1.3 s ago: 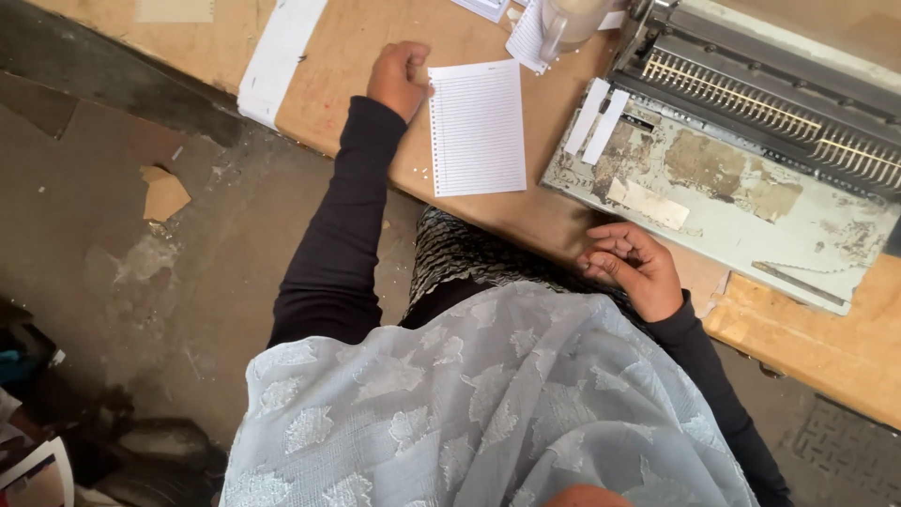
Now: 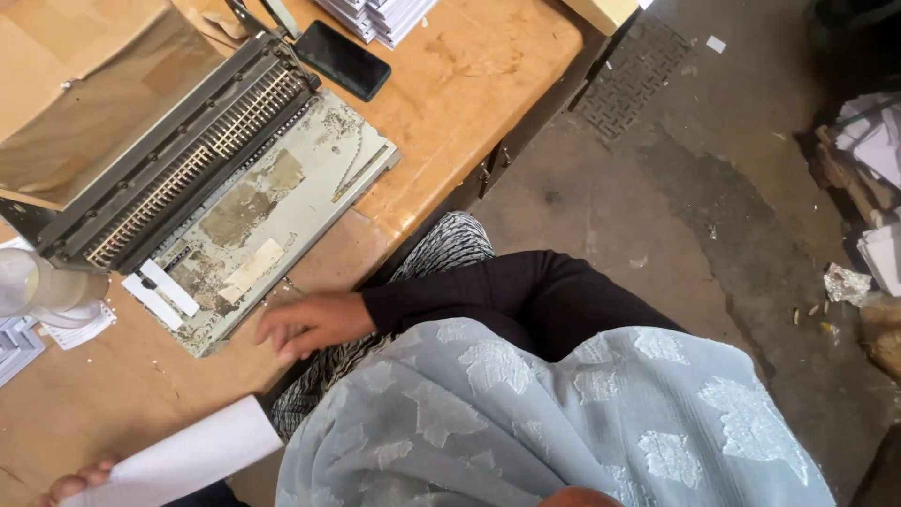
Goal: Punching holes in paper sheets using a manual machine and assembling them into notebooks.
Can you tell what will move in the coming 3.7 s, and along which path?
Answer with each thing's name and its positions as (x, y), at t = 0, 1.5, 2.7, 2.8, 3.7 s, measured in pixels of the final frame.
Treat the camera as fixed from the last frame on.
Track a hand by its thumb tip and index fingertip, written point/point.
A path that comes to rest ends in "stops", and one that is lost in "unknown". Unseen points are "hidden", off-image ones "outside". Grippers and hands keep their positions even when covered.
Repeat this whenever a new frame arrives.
punched lined paper bundle: (183, 458) outside outside hidden hidden
left hand: outside/(59, 502) (242, 343)/(249, 334) unknown

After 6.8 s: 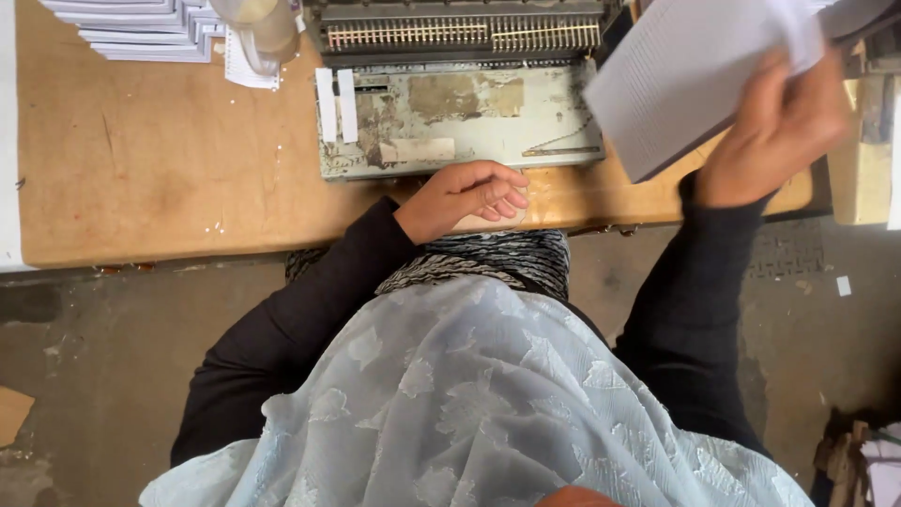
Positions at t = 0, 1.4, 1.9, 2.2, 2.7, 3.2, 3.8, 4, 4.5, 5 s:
paper bundle with printed title page: (697, 77) (501, 118) (491, 128) (477, 133) (479, 86) (505, 99) (504, 99) (506, 100) (524, 107) (506, 91)
left hand: (506, 182)/(524, 180) (450, 116)/(432, 106) (438, 135)/(406, 96) (437, 134)/(416, 100) (427, 81)/(402, 51) (471, 96)/(457, 76) (466, 109)/(456, 79) (503, 71)/(485, 42) (513, 71)/(519, 61) (456, 59)/(444, 17)
right hand: (754, 77)/(749, 58) (534, 117)/(558, 98) (521, 130)/(546, 105) (500, 118)/(513, 77) (503, 104)/(519, 78) (495, 116)/(517, 98) (491, 132)/(511, 120) (491, 134)/(510, 103) (493, 134)/(508, 110) (545, 102)/(559, 69)

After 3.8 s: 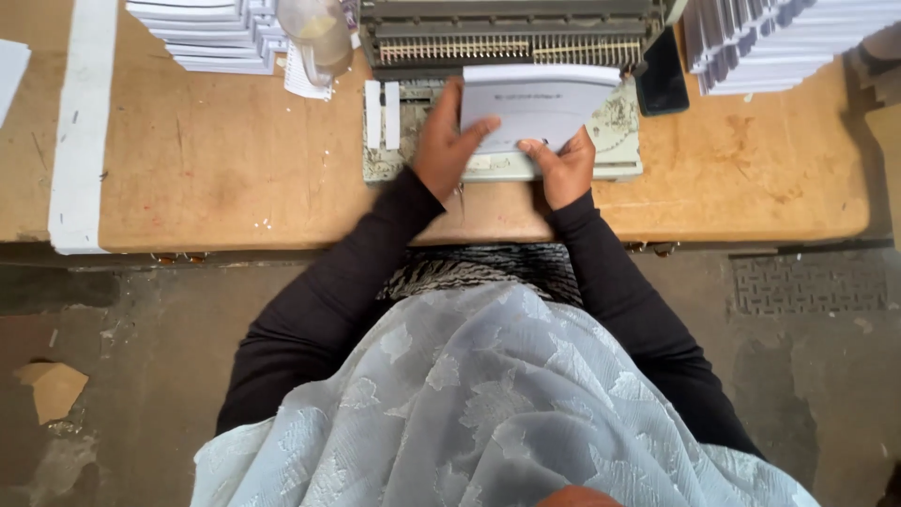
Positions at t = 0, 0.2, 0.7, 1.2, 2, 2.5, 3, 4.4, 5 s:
paper bundle with printed title page: (535, 107) (537, 107) (555, 115) (537, 99) (524, 121) (695, 177) (732, 190) (684, 177) (710, 181)
left hand: (497, 113)/(489, 86) (533, 77)/(518, 48) (545, 81)/(551, 71) (490, 67)/(481, 28) (470, 125)/(462, 95) (628, 179)/(629, 140) (706, 224)/(722, 215) (741, 182)/(718, 184) (744, 214)/(746, 204)
right hand: (522, 139)/(542, 128) (521, 141)/(542, 112) (523, 142)/(539, 119) (575, 110)/(590, 79) (554, 132)/(568, 112) (711, 205)/(729, 181) (744, 216)/(755, 204) (799, 191)/(788, 187) (771, 222)/(778, 204)

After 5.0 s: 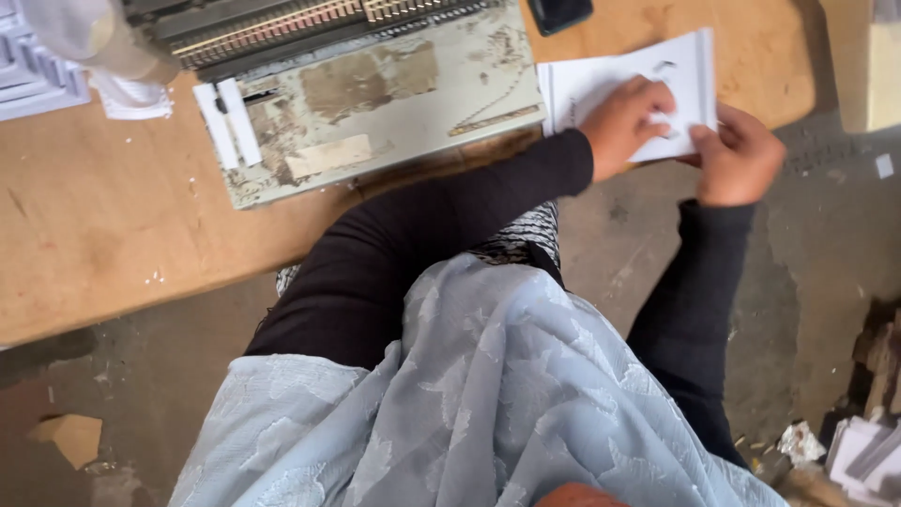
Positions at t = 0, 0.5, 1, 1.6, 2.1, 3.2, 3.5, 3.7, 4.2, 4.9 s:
paper bundle with printed title page: (626, 96) (466, 95) (368, 103) (350, 124) (362, 122) (361, 121) (378, 122) (378, 121) (355, 97) (346, 76)
left hand: (669, 128)/(669, 117) (503, 158)/(501, 165) (397, 160)/(393, 153) (425, 105)/(400, 126) (430, 108)/(409, 122) (417, 106)/(402, 120) (428, 111)/(414, 122) (431, 134)/(420, 133) (384, 143)/(384, 144) (361, 115)/(367, 94)
right hand: (698, 131)/(703, 107) (550, 120)/(558, 87) (445, 115)/(453, 80) (422, 161)/(419, 121) (441, 149)/(435, 113) (447, 140)/(459, 103) (451, 133)/(463, 102) (462, 131)/(465, 104) (446, 109)/(452, 77) (418, 67)/(422, 42)

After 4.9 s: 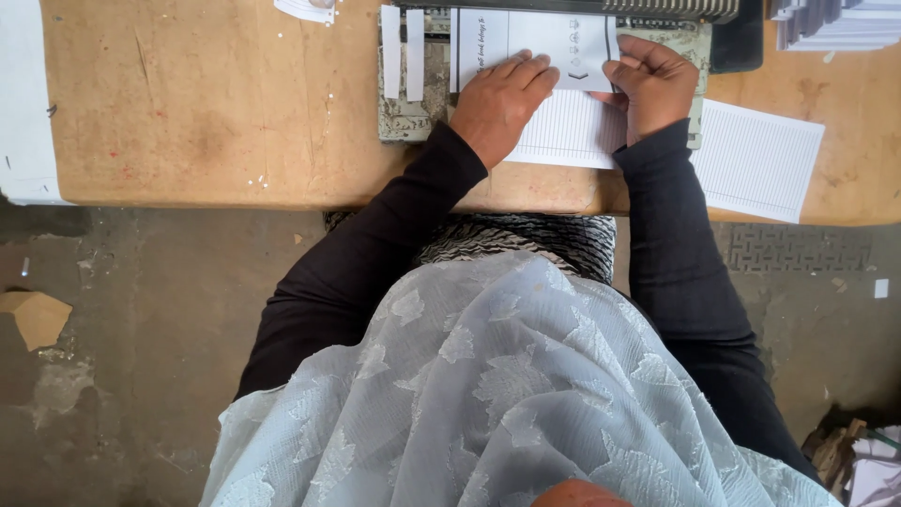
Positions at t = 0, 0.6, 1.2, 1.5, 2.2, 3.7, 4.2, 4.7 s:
paper bundle with printed title page: (534, 49) (497, 48) (489, 54) (483, 51) (481, 45) (241, 94) (250, 117) (250, 117)
lined paper bundle: (566, 127) (566, 127) (566, 127) (566, 127) (566, 127) (540, 74) (547, 78) (548, 101)
left hand: (535, 92)/(552, 74) (491, 96)/(504, 68) (488, 103)/(498, 73) (489, 99)/(494, 73) (467, 92)/(493, 63) (298, 114)/(260, 87) (517, 152)/(529, 135) (391, 189)/(405, 187)
right hand: (605, 64)/(617, 42) (564, 54)/(576, 32) unknown

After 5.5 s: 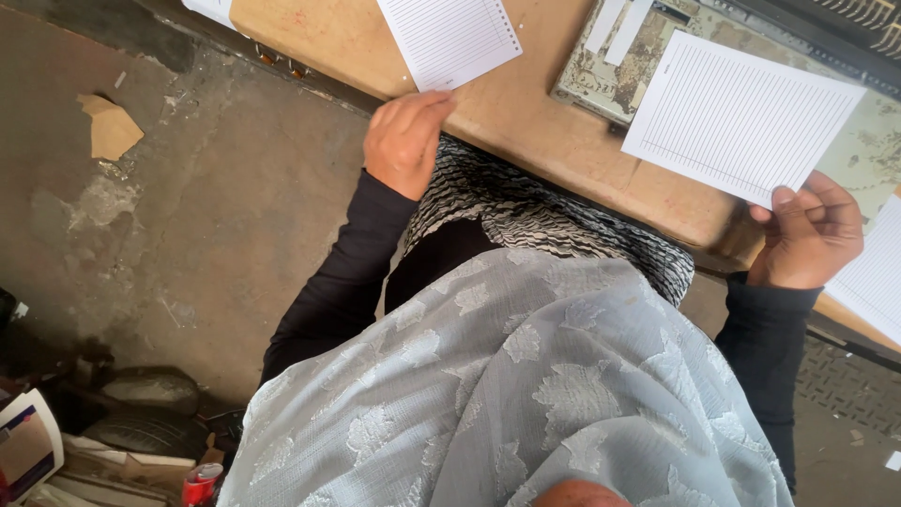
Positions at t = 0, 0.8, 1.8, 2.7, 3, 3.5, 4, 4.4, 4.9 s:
paper bundle with printed title page: (448, 28) (444, 32) (443, 6) (671, 156) (678, 147) (676, 151) (671, 151) stops
lined paper bundle: (742, 120) (742, 115) (830, 141) stops
left hand: (433, 114)/(454, 102) (429, 116)/(431, 62) (396, 21)/(404, 12) (605, 152)/(614, 147) (605, 152)/(614, 148) (604, 156)/(606, 157) (602, 153)/(610, 146) (601, 157)/(606, 152) (594, 155)/(604, 148)
right hand: (779, 192)/(807, 179) (781, 189)/(810, 178) (793, 197)/(846, 182) (700, 181)/(739, 154) (729, 185)/(808, 154) (730, 188)/(796, 157) (736, 197)/(785, 163) (716, 194)/(748, 186) (717, 191)/(759, 181)

